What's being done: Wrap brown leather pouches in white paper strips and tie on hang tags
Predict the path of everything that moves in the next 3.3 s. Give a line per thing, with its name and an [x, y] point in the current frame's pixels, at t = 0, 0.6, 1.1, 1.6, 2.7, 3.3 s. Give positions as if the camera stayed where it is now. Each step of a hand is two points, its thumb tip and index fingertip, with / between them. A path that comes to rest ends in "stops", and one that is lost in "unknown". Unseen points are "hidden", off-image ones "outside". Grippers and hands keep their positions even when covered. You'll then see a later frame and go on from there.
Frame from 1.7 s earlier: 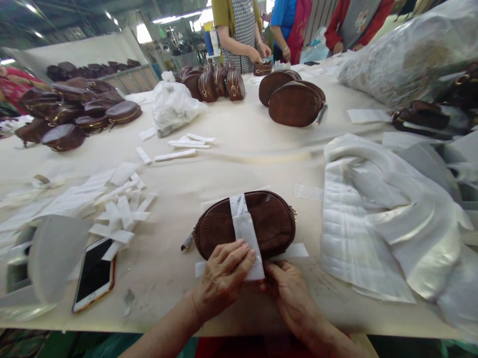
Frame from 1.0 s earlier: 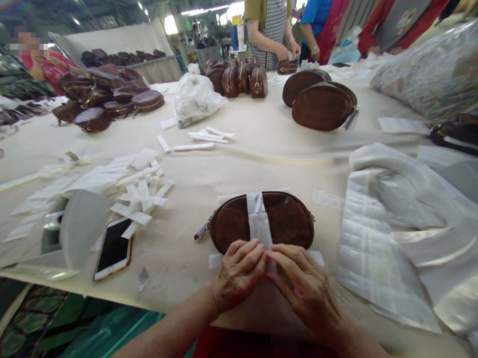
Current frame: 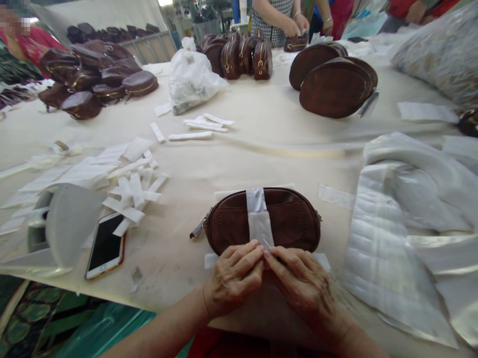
white paper wrapping strip: [260, 225] [262, 235] [261, 255] [263, 261] [253, 223] [255, 212]
left hand: [261, 269]/[265, 266] [257, 273]/[267, 267] [261, 276]/[270, 266] [262, 272]/[269, 265] [254, 261]/[252, 237] [268, 252]/[271, 244]
right hand: [277, 269]/[263, 253] [294, 301]/[277, 286] [283, 356]/[261, 346] unknown

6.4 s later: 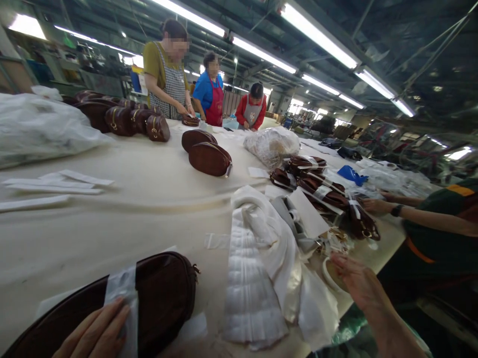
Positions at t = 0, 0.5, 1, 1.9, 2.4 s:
brown leather pouch: hidden hidden [122, 326] [109, 328] [118, 327]
white paper wrapping strip: hidden hidden [124, 313] [119, 304] [121, 306]

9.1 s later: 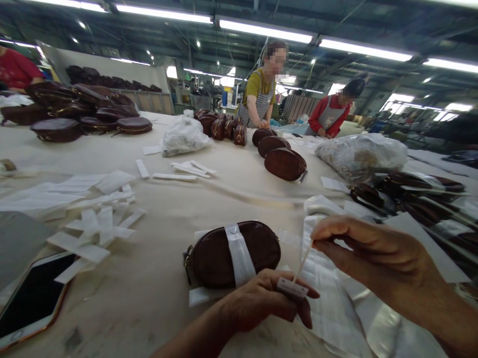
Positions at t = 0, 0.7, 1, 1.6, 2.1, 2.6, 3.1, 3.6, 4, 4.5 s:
hang tag with string: [292, 289] [280, 293] [277, 303] [279, 293] [279, 298] [280, 299] [290, 281] [277, 278] [277, 298] [262, 286]
left hand: [299, 319]/[320, 300] [291, 283]/[309, 281] [286, 291]/[307, 299] [290, 283]/[309, 287] [288, 292]/[300, 287] [288, 290]/[300, 288] [310, 266]/[300, 276] [281, 255]/[279, 267] [263, 268]/[261, 270] [181, 266]/[183, 259]
right hand: [319, 243]/[315, 246] [317, 246]/[311, 247] [320, 248]/[313, 249] [314, 254]/[306, 254] [313, 255]/[305, 256] [313, 257]/[307, 262] [312, 264]/[298, 250] [279, 272]/[268, 269] [266, 274]/[259, 276] [248, 262]/[245, 263]

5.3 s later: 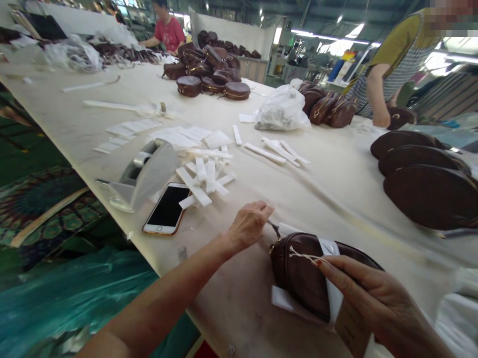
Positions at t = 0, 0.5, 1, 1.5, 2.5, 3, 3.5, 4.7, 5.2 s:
hang tag with string: [353, 326] [320, 285] [314, 276] [314, 273] [315, 277] [316, 278] [317, 279] [311, 274] [314, 277]
left hand: [260, 223]/[273, 213] [266, 261]/[275, 257] [264, 253]/[275, 253] [264, 251]/[272, 234] [263, 257]/[268, 254] [272, 252]/[268, 252] [270, 248]/[269, 251] [269, 243]/[268, 249] [264, 241]/[262, 245]
right hand: [319, 270]/[310, 266] [292, 245]/[285, 245] [282, 236]/[279, 243] [278, 233]/[281, 248] [274, 234]/[285, 252] [274, 236]/[285, 253] [273, 242]/[282, 255] [270, 241]/[280, 250] [273, 239]/[275, 246]

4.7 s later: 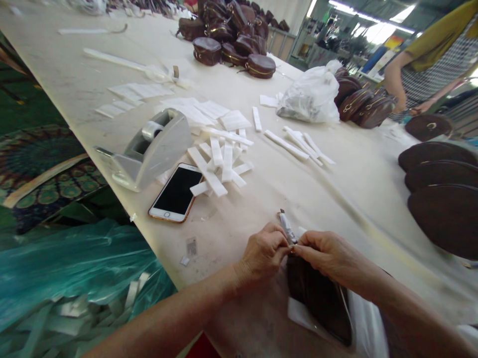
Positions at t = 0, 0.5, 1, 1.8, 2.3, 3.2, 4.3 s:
hang tag with string: [343, 296] [345, 300] [340, 300] [340, 297] [340, 299] [318, 268] [296, 246]
left hand: [289, 248]/[288, 256] [282, 245]/[281, 249] [283, 233]/[278, 240] [285, 247]/[289, 234] [291, 244]/[289, 246] [287, 232]/[284, 232] [297, 250]/[301, 232]
right hand: [294, 248]/[304, 260] [296, 246]/[296, 253] [297, 244]/[292, 244] [293, 241]/[286, 245] [295, 243]/[293, 249] [308, 260]/[301, 250] [285, 245]/[286, 250]

